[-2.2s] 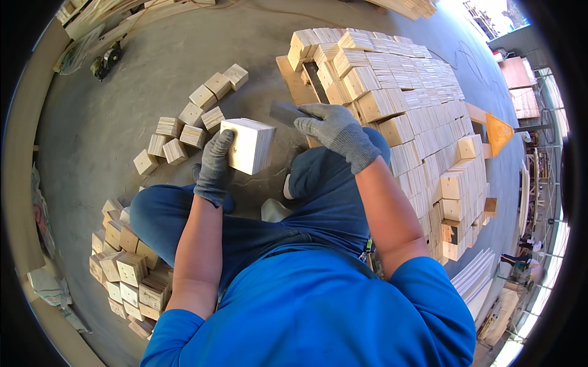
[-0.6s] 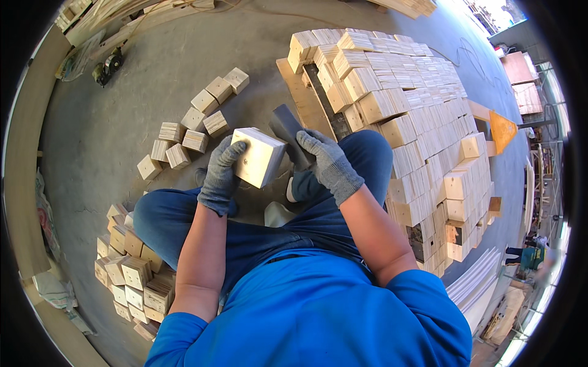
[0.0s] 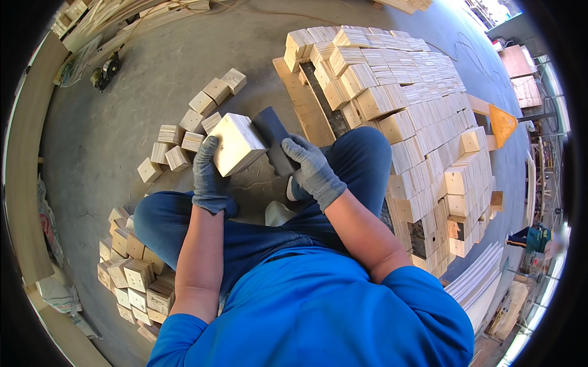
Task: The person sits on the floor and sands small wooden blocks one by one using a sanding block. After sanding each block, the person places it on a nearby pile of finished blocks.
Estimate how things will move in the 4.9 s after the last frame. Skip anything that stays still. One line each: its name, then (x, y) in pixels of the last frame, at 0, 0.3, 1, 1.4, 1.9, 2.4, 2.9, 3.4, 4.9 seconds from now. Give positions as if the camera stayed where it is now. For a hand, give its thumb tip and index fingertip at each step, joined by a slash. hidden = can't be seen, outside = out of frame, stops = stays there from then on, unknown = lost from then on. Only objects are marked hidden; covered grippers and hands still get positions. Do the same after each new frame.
dark sanding block: (276, 139) (264, 131) (252, 113) (249, 112) (249, 127) (250, 139) (253, 150) (258, 151) (276, 139)
small plywood block: (237, 144) (234, 145) (239, 146) (243, 148) (242, 150) (240, 153) (236, 149) (234, 149) (249, 146)
left hand: (212, 139)/(225, 127) (205, 139)/(239, 129) (209, 138)/(232, 127) (217, 137)/(240, 128) (220, 138)/(242, 130) (218, 139)/(240, 134) (217, 138)/(241, 134) (214, 139)/(237, 132) (244, 141)/(230, 128)
right hand: (287, 141)/(278, 135) (270, 145)/(269, 127) (254, 137)/(264, 109) (252, 135)/(261, 108) (254, 147)/(262, 118) (254, 162)/(261, 132) (259, 175)/(264, 143) (261, 175)/(267, 144) (280, 139)/(275, 137)

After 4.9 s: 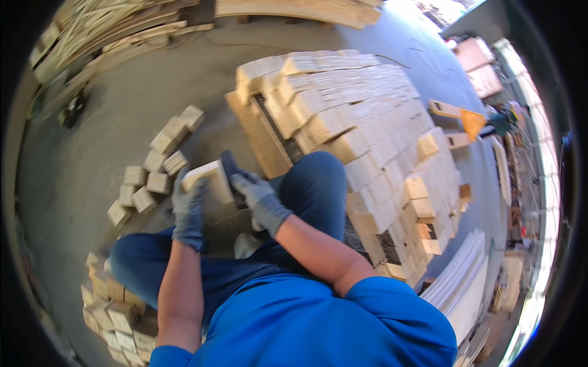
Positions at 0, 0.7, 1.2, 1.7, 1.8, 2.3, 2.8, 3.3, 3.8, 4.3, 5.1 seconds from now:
dark sanding block: (233, 174) (239, 179) (230, 176) (224, 188) (222, 191) (225, 179) (235, 169) (217, 153) (220, 168) (230, 173) (229, 149)
small plywood block: (209, 184) (217, 176) (197, 169) (188, 173) (187, 174) (190, 176) (188, 177) (193, 180) (196, 181) (206, 185) (215, 189)
left hand: (203, 180)/(189, 167) (211, 191)/(191, 164) (187, 183)/(175, 160) (175, 181)/(175, 166) (176, 181)/(174, 166) (180, 180)/(176, 166) (162, 178)/(180, 168) (163, 178)/(187, 167) (172, 176)/(194, 168) (183, 177)/(201, 169) (200, 182)/(208, 174)
right hand: (236, 175)/(233, 172) (245, 172)/(233, 171) (234, 175)/(227, 173) (229, 184)/(224, 184) (228, 185)/(222, 186) (226, 177)/(224, 172) (235, 179)/(241, 162) (220, 170)/(230, 146) (227, 185)/(233, 159) (236, 183)/(241, 165) (231, 160)/(234, 147)

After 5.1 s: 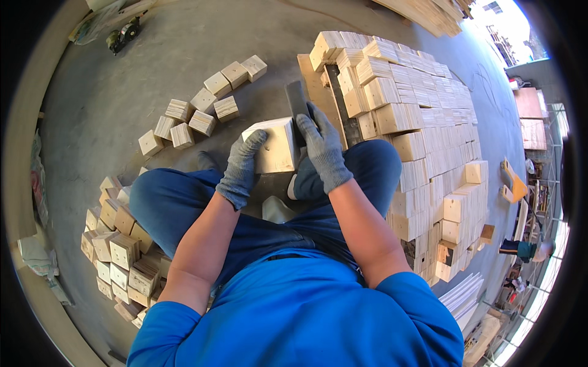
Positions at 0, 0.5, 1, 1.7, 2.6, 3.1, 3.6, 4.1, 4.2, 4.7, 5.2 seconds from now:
dark sanding block: (299, 108) (300, 110) (305, 123) (305, 112) (297, 120) (309, 118) (282, 124) (367, 102) (390, 101) (400, 96) (403, 105)
small plywood block: (272, 145) (273, 144) (273, 140) (276, 146) (277, 143) (278, 142) (277, 149) (237, 128) (235, 129) (240, 136) (260, 133)
left hand: (259, 133)/(267, 128) (265, 136)/(267, 122) (278, 146)/(260, 121) (279, 154)/(265, 123) (281, 155)/(263, 120) (283, 162)/(258, 119) (284, 164)/(266, 127) (220, 120)/(225, 115) (218, 120)/(224, 116) (224, 124)/(234, 121) (243, 121)/(253, 118)
right hand: (299, 121)/(303, 109) (303, 122)/(309, 109) (314, 135)/(316, 119) (309, 122)/(312, 108) (307, 139)/(311, 120) (316, 139)/(322, 116) (293, 151)/(295, 123) (366, 120)/(380, 104) (384, 116)/(400, 103) (391, 107)/(409, 97) (326, 136)/(352, 105)

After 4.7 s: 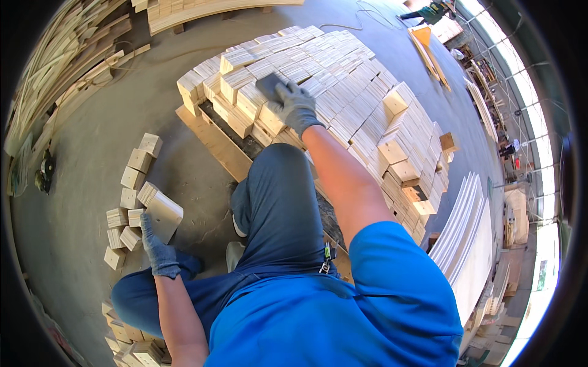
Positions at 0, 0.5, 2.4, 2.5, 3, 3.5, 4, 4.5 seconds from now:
small plywood block: (163, 217) (173, 206) (392, 105) (391, 106) (392, 107) (392, 109) stops
left hand: (144, 216)/(152, 207) (152, 207)/(162, 197) (180, 237)/(176, 234) (182, 236)/(177, 234) (185, 237)/(179, 232) (187, 238)/(181, 233) (190, 237)/(183, 232) (195, 236)/(185, 231)
right hand: (270, 105)/(282, 83) (212, 181)/(225, 134) (390, 114)/(404, 98) (390, 113)/(401, 97) (391, 115)/(402, 98) (393, 115)/(404, 100) (389, 110)/(392, 93) (374, 105)/(377, 85)

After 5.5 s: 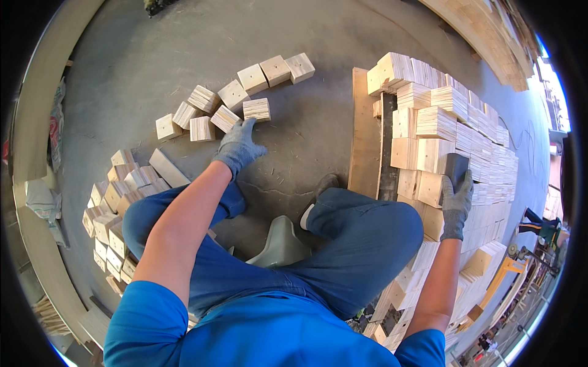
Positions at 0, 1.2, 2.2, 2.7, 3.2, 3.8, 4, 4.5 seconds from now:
dark sanding block: (456, 171) (458, 171) (255, 212) (268, 188) (295, 169) (283, 186) (278, 196) (276, 215)
small plywood block: (256, 110) (280, 131) (251, 165) (256, 156) (273, 163) (266, 162) (265, 159) (269, 157)
left hand: (261, 150)/(251, 119) (270, 132)/(271, 114) (227, 163)/(260, 152) (239, 155)/(265, 145) (249, 158)/(275, 148) (246, 159)/(273, 149) (243, 158)/(274, 148) (242, 155)/(268, 147)
right hand: (446, 179)/(470, 171) (443, 173)/(469, 167) (253, 224)/(282, 189) (266, 197)/(300, 160) (284, 178)/(317, 145) (279, 196)/(314, 162) (278, 205)/(303, 171) (277, 222)/(293, 194)

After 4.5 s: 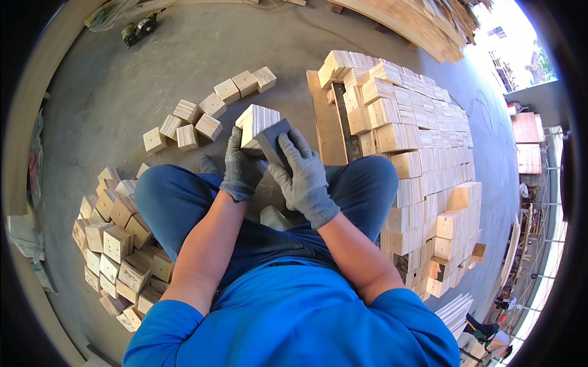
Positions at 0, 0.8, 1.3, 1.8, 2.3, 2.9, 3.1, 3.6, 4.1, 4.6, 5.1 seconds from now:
dark sanding block: (276, 145) (305, 108) (285, 111) (268, 131) (309, 129) (295, 147) (296, 150) (293, 147) (300, 132) (299, 138) (300, 151)
small plywood block: (257, 128) (274, 135) (269, 137) (256, 134) (272, 141) (258, 142) (261, 144) (261, 144) (276, 147) (273, 145) (268, 142)
left hand: (236, 127)/(255, 122) (249, 129)/(272, 126) (248, 131)/(271, 126) (243, 132)/(264, 127) (249, 129)/(265, 127) (232, 129)/(250, 126) (246, 132)/(260, 132) (249, 131)/(261, 131) (261, 137)/(269, 134) (262, 137)/(266, 130) (260, 136)/(261, 129)
right hand: (275, 164)/(284, 134) (295, 124)/(309, 102) (281, 129)/(295, 106) (268, 154)/(279, 122) (311, 135)/(316, 118) (296, 154)/(301, 136) (297, 154)/(302, 139) (294, 156)/(304, 138) (302, 134)/(304, 128) (303, 143)/(307, 136) (304, 147)/(304, 142)

